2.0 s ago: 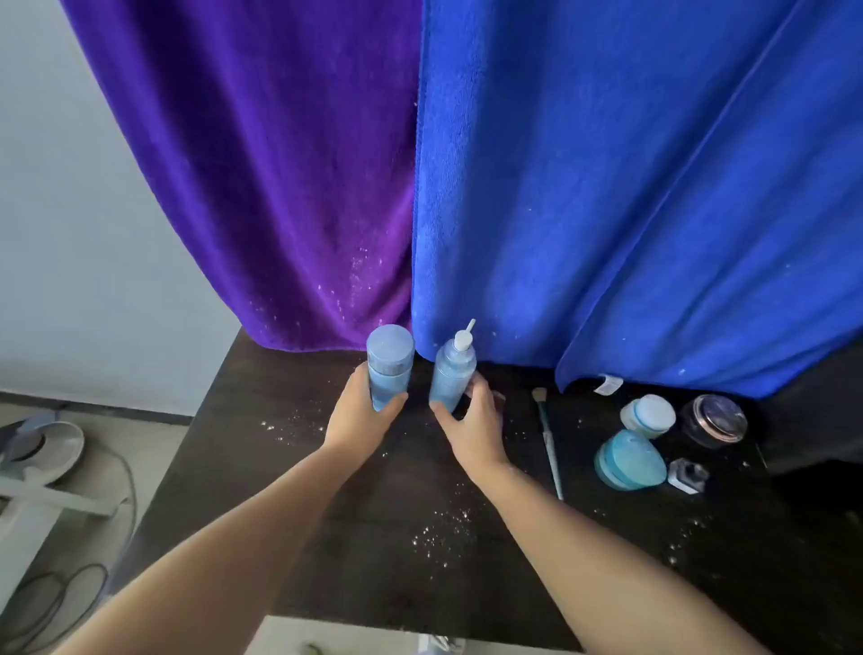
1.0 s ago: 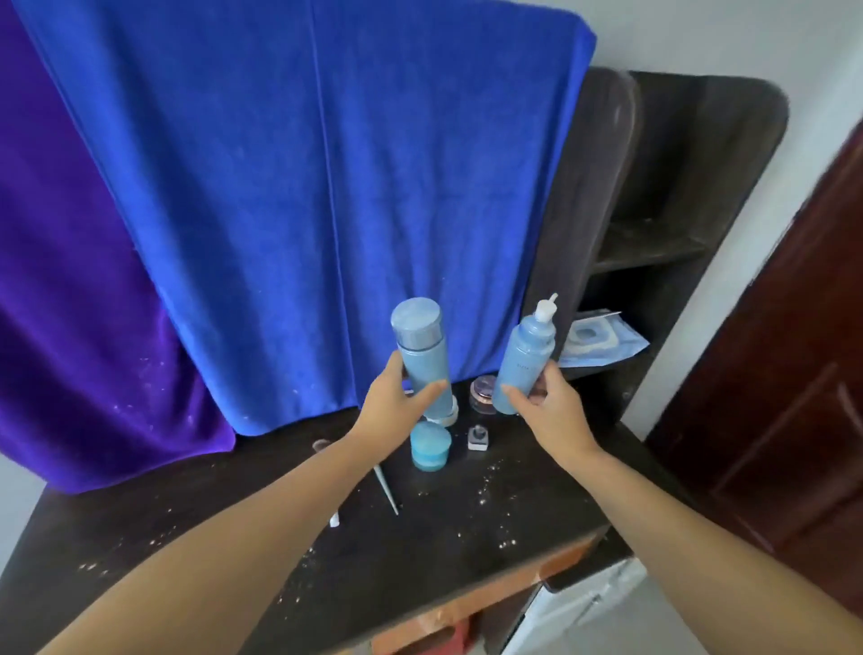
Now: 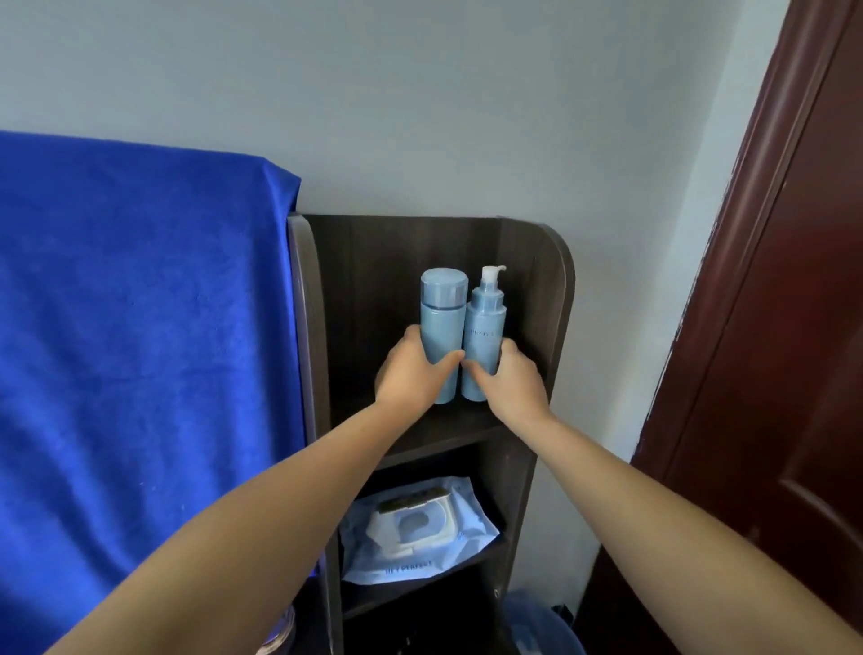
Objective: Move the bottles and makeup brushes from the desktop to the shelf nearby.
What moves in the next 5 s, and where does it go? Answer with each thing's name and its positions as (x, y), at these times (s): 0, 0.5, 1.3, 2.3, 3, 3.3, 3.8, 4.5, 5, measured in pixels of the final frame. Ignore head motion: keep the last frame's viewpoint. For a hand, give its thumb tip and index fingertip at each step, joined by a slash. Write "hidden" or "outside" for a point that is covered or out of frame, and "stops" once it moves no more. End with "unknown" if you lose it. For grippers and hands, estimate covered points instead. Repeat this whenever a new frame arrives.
teal cream jar: outside outside outside outside (409, 375) stops
small square glass bottle with black cap: outside outside outside (265, 649) (477, 388) (472, 383) stops
white-handled makeup brush: outside outside outside outside outside outside outside outside (128, 552)
green-handled makeup brush: outside outside outside outside outside outside outside outside (235, 542)
left hand: (460, 349)/(429, 330) (457, 356)/(428, 338) (239, 569)/(252, 538) outside/(163, 649) (436, 391)/(389, 353) (437, 381)/(390, 347) (296, 539)/(293, 504) outside (151, 592)/(129, 548)
right hand: (463, 358)/(487, 350) (467, 361)/(490, 345) (342, 531)/(342, 510) outside/(264, 625) (461, 394)/(474, 388) (472, 393)/(475, 379) (372, 488)/(360, 484) outside (227, 568)/(231, 510)

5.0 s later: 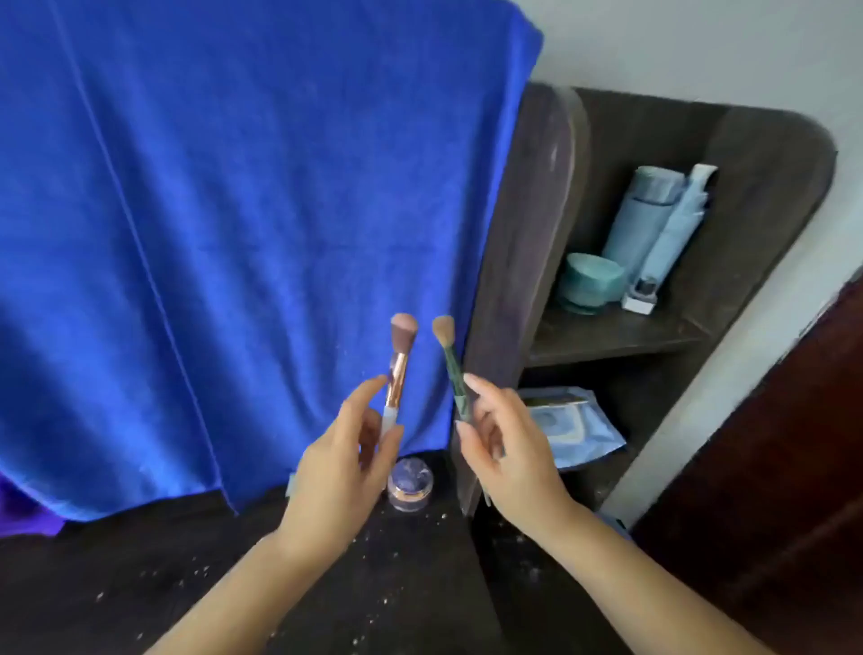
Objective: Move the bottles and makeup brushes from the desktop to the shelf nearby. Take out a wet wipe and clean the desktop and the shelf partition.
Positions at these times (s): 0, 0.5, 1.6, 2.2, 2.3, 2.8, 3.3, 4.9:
white-handled makeup brush: (395, 392) (589, 281) (550, 337) stops
green-handled makeup brush: (462, 401) (624, 297) (594, 340) stops
white jar with blue band: (342, 492) (342, 492) (349, 496) (354, 487) (362, 469) (642, 323) (615, 316) (613, 318)
jar with rose-gold lid: (410, 483) hidden (413, 481) (416, 486) (430, 474) (711, 330) (647, 311) (660, 318)
blue wet wipe pack with flip lid: (566, 427) (566, 427) (566, 427) (566, 427) (566, 427) (566, 427) (566, 427) (549, 423)
left hand: (406, 427)/(397, 388) (568, 309)/(564, 263) (352, 499)/(327, 473) (375, 485)/(351, 464) (389, 474)/(363, 444) (689, 350)/(659, 289) (648, 329)/(608, 291) (515, 425)/(523, 432)
right hand: (460, 421)/(461, 374) (598, 306)/(596, 280) (414, 502)/(424, 461) (398, 510)/(423, 455) (410, 504)/(438, 440) (692, 354)/(729, 294) (637, 331)/(674, 289) (551, 402)/(559, 419)

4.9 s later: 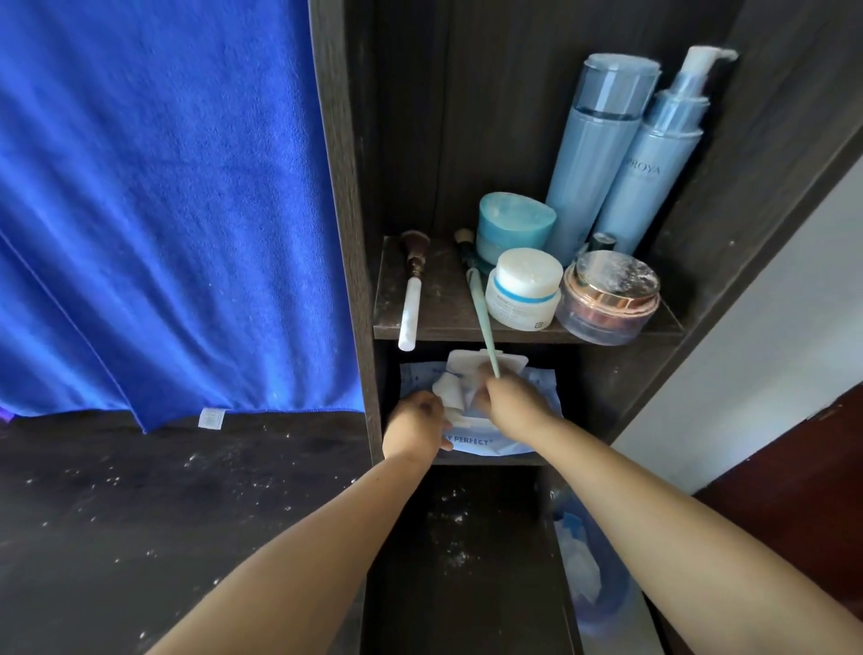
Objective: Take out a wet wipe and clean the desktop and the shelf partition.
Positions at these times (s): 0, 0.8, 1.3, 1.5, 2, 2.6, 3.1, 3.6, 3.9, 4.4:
white wet wipe: (450, 392) (499, 486) (302, 634) (303, 631) (311, 596) (338, 517) (336, 482) (259, 490) (245, 488) (273, 582)
left hand: (434, 402)/(444, 412) (464, 512)/(485, 470) (207, 592)/(223, 574) (76, 617)/(100, 599) (36, 624)/(68, 596) (46, 618)/(66, 591) (46, 618)/(67, 590) (35, 620)/(51, 584) (39, 619)/(54, 582) outside/(4, 597)
right hand: (481, 383)/(485, 405) (501, 398)/(485, 414) (351, 514)/(343, 515) (286, 599)/(340, 567) (281, 572)/(319, 542) (318, 489)/(353, 464) (319, 455)/(346, 429) (225, 483)/(240, 446) (211, 480)/(245, 446) (260, 543)/(308, 528)

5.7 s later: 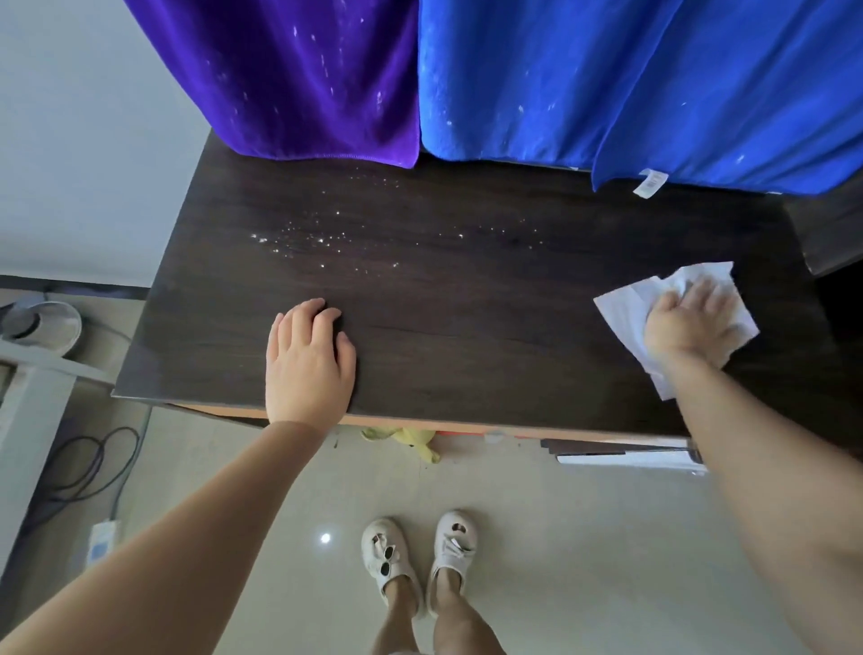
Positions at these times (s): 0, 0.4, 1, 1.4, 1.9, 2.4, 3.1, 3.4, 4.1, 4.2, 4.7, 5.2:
white wet wipe: (677, 321) (407, 292) (392, 232) (561, 247) (261, 271) (255, 241) (268, 308) (234, 280) (231, 335) (216, 369) (399, 253) (544, 339)
left hand: (336, 332)/(330, 318) (335, 335)/(328, 321) (334, 334)/(329, 322) (334, 337)/(333, 324) (167, 312)/(146, 283) (170, 306)/(146, 275) (102, 299)/(145, 280) (79, 289)/(149, 287) (101, 298)/(160, 296) (108, 303)/(163, 315) (161, 307)/(155, 298) (149, 307)/(148, 288)
right hand: (676, 288)/(705, 279) (384, 292)/(371, 251) (370, 221)/(383, 184) (556, 220)/(580, 206) (240, 281)/(229, 244) (221, 242)/(234, 204) (243, 318)/(217, 284) (200, 270)/(225, 228) (188, 333)/(219, 289) (177, 373)/(186, 334) (369, 224)/(412, 208) (538, 301)/(573, 284)

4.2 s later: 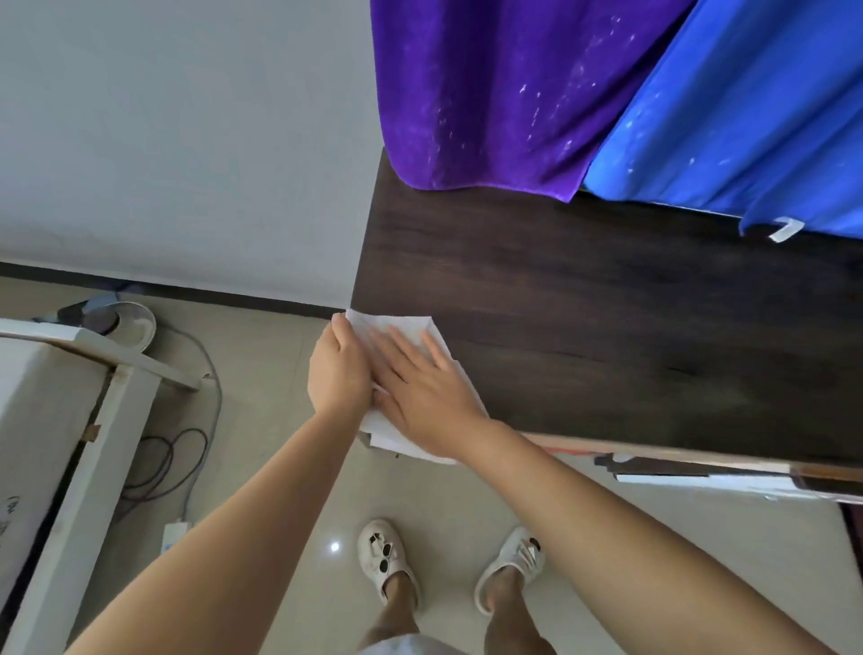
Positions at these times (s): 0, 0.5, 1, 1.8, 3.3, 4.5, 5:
white wet wipe: (410, 384) (555, 282) (695, 369) (723, 412) outside outside outside
left hand: (333, 320)/(367, 332) (366, 324)/(346, 315) (360, 325)/(346, 305) (530, 387)/(517, 361) outside outside/(857, 409) outside/(842, 413)
right hand: (383, 387)/(375, 350) (535, 255)/(567, 241) (697, 334)/(723, 320) (721, 407)/(716, 376) outside outside outside

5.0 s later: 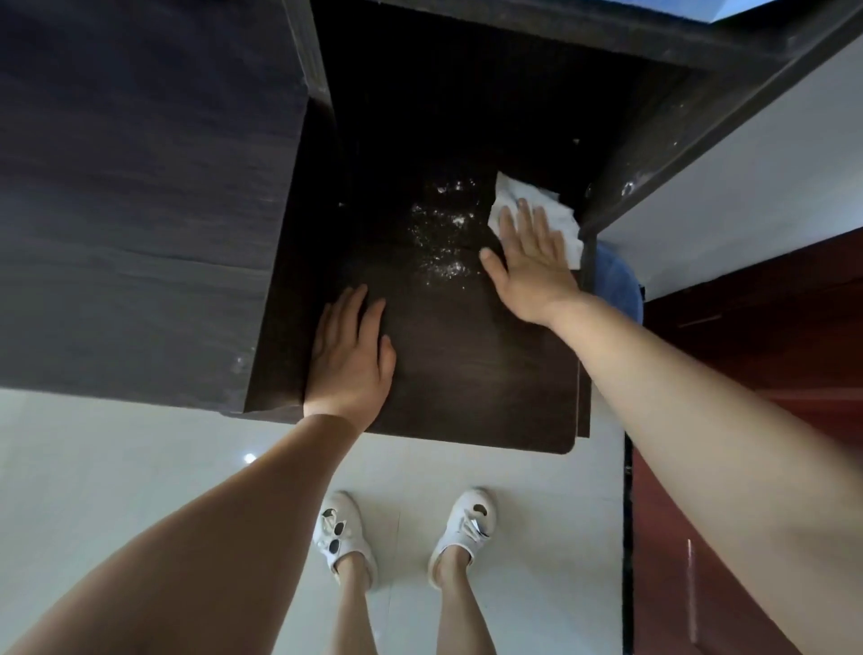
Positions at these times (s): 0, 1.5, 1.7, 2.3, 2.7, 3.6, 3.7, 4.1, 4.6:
white wet wipe: (534, 223) (433, 134) (409, 122) (380, 194) (473, 181) (547, 189) (480, 198) (397, 180) (405, 155)
right hand: (485, 249)/(506, 205) (385, 152)/(406, 114) (376, 146)/(383, 106) (377, 227)/(353, 212) (426, 211)/(450, 171) (504, 210)/(534, 176) (429, 225)/(456, 185) (366, 225)/(361, 178) (382, 196)/(375, 155)

